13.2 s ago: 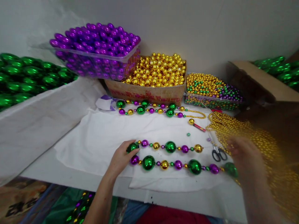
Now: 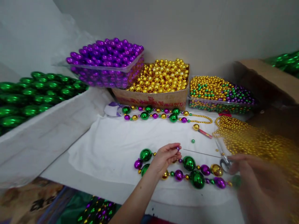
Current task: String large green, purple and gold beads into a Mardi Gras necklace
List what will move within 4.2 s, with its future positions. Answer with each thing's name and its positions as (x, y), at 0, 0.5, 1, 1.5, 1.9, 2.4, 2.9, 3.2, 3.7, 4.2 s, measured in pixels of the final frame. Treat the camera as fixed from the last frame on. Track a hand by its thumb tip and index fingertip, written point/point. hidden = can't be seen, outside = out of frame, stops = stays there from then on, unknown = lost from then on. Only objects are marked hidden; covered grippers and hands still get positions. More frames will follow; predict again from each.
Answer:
long thin beading needle: (202, 153) (195, 161) (191, 162) (192, 135) (186, 129) (191, 129) (193, 133) (195, 124) (217, 138) (210, 113)
small purple bead: (178, 149) (175, 153) (177, 155) (209, 147) (203, 142) (207, 152) (206, 153) (219, 155) (220, 155) (222, 154)
left hand: (179, 151)/(179, 145) (178, 157)/(176, 152) (179, 158)/(176, 148) (193, 148)/(194, 141) (197, 134)/(198, 138) (201, 135)/(201, 139) (201, 135)/(201, 138) (213, 143)/(213, 140) (219, 160)/(222, 163) (213, 145)/(213, 149)
right hand: (242, 162)/(240, 168) (223, 171)/(221, 175) (209, 174)/(205, 173) (211, 149)/(210, 151) (209, 140)/(203, 139) (205, 145)/(202, 145) (209, 146)/(209, 148) (222, 143)/(218, 143) (232, 149)/(229, 148) (240, 137)/(238, 139)

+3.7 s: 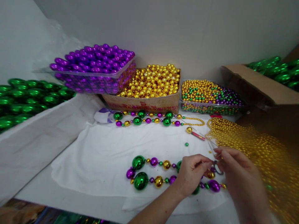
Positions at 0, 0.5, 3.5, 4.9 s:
large green, purple and gold bead necklace: (178, 174) (184, 176) (179, 170) (177, 170)
long thin beading needle: (208, 142) (200, 118) (227, 94) (206, 144)
left hand: (212, 164)/(215, 167) (205, 149)/(206, 153) (138, 163)/(138, 160) (133, 171)/(132, 162)
right hand: (222, 152)/(220, 151) (228, 140)/(227, 142) (230, 116)/(237, 119) (214, 151)/(217, 155)

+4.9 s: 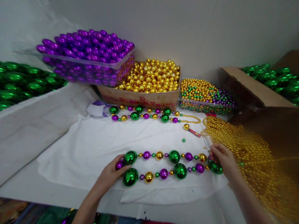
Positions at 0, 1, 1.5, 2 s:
left hand: (131, 165)/(129, 157) (133, 159)/(129, 151) (186, 141)/(188, 140) (177, 139)/(177, 139)
right hand: (209, 146)/(211, 150) (213, 144)/(214, 147) (213, 151)/(213, 153) (216, 155)/(215, 156)

